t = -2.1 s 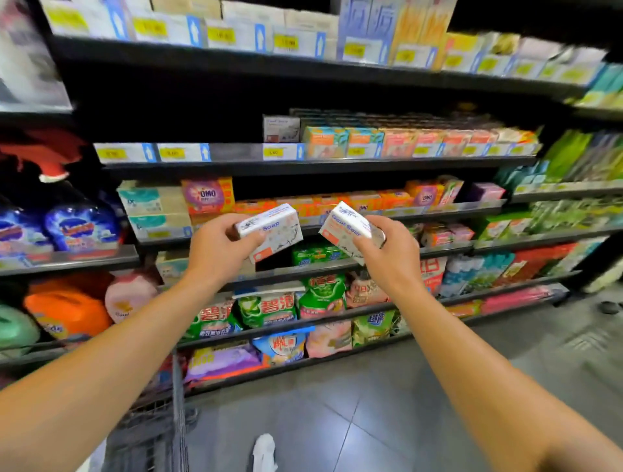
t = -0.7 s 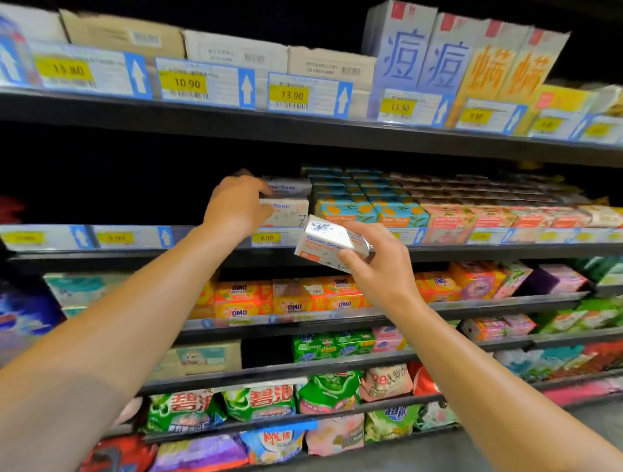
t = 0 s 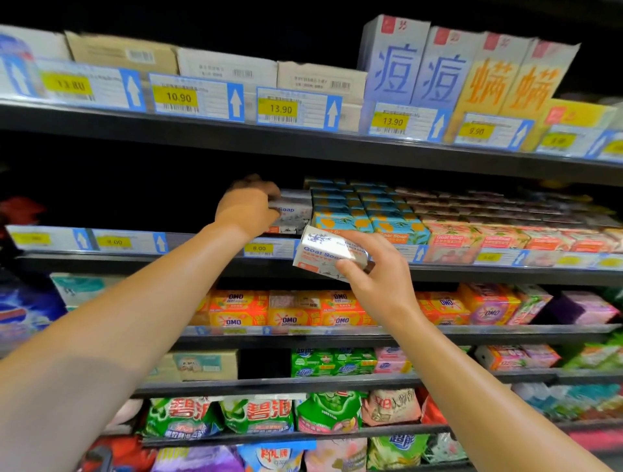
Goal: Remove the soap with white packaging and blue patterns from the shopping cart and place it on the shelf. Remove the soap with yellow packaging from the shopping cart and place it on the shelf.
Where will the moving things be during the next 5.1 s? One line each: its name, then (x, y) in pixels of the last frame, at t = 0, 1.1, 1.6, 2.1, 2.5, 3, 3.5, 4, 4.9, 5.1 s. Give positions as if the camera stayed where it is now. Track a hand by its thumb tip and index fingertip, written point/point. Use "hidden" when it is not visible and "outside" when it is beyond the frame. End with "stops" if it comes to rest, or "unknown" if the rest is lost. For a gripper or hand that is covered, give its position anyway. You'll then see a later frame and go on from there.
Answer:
white soap box with blue print: (329, 254) (291, 226) (297, 222) (285, 207) (300, 202) (285, 206) stops
left hand: (277, 204)/(277, 187) (282, 213)/(281, 201) (302, 231)/(301, 184) (288, 217)/(284, 178) (306, 217)/(303, 171) (292, 264)/(289, 218) (211, 458)/(220, 373) outside outside outside
right hand: (340, 255)/(340, 228) (332, 235)/(347, 209) (329, 237)/(337, 213) (332, 238)/(338, 215) (330, 246)/(339, 222) (309, 288)/(339, 237) outside/(290, 402) outside outside outside

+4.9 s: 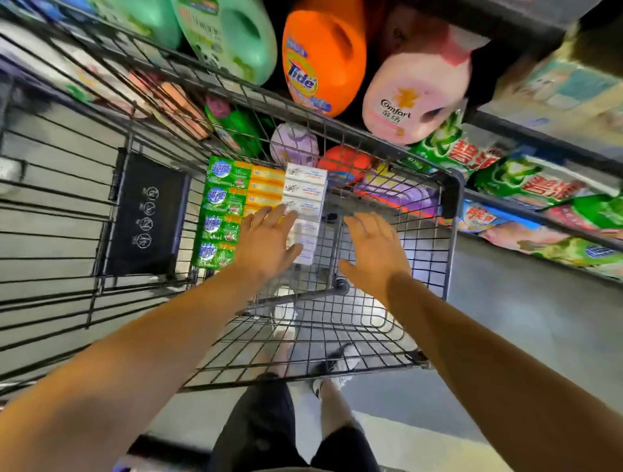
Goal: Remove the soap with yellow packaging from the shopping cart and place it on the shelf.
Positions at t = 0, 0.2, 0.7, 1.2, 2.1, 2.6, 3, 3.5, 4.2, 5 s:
white soap box with blue print: (303, 206) (303, 206) (305, 212) (255, 222) (550, 298) outside hidden hidden hidden outside
white soap box with blue print: (304, 190) (304, 190) (304, 190) (299, 198) outside outside hidden hidden hidden hidden
left hand: (300, 241)/(294, 208) (305, 232)/(300, 202) (293, 224)/(292, 201) (250, 231)/(244, 214) (548, 326)/(562, 283) outside unknown
right hand: (339, 255)/(349, 212) (328, 244)/(338, 206) (317, 214)/(325, 195) (313, 207)/(314, 187) outside outside unknown

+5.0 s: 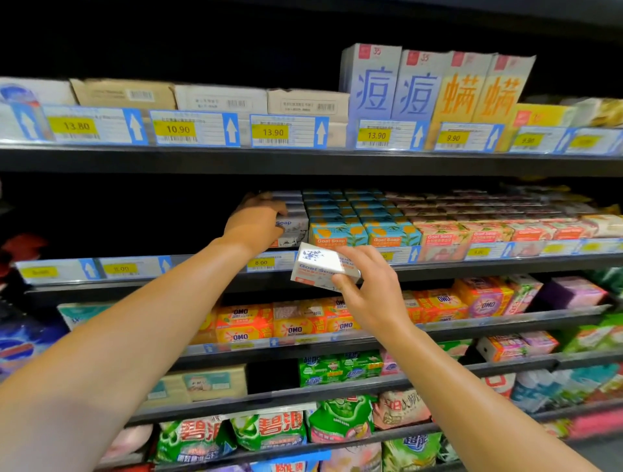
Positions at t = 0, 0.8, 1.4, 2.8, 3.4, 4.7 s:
white soap box with blue print: (323, 268) (277, 228) (286, 238) (277, 238) stops
left hand: (282, 223)/(285, 206) (268, 228)/(265, 202) (279, 232)/(277, 215) outside outside outside
right hand: (335, 271)/(335, 244) (312, 267)/(331, 223) (313, 269)/(329, 230) outside outside outside

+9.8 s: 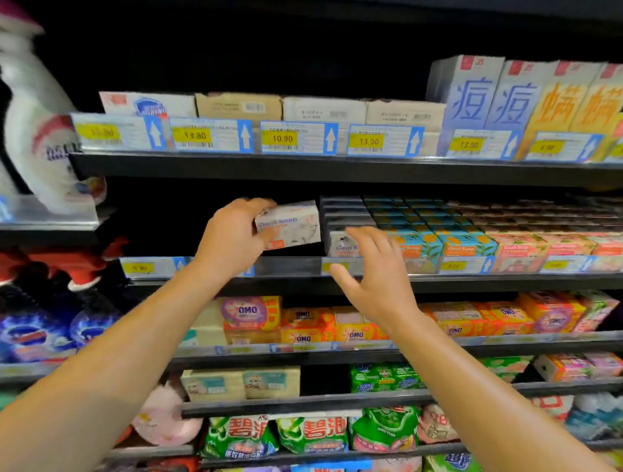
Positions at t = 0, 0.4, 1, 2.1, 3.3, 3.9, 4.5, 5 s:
white soap box with blue print: (288, 225) (302, 229) (305, 221) stops
left hand: (273, 227)/(272, 200) (291, 224)/(291, 207) (302, 259)/(294, 231) outside outside outside outside outside
right hand: (334, 261)/(348, 227) (333, 276)/(352, 241) (336, 301)/(364, 249) outside outside outside outside outside

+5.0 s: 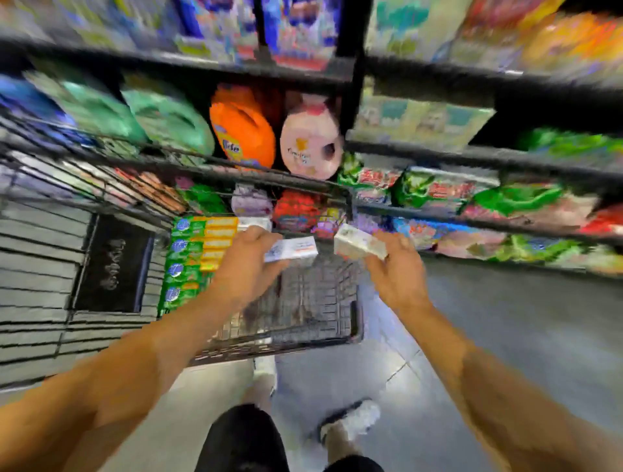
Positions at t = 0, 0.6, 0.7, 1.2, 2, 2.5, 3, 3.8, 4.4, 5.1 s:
white soap box with blue print: (291, 251) (601, 122) outside outside outside outside outside outside outside hidden
white soap box with blue print: (359, 244) outside outside outside outside outside outside outside outside outside
left hand: (282, 265)/(277, 242) (567, 133)/(574, 79) outside outside outside outside outside outside outside outside
right hand: (370, 256)/(373, 240) outside outside outside outside outside outside outside outside outside

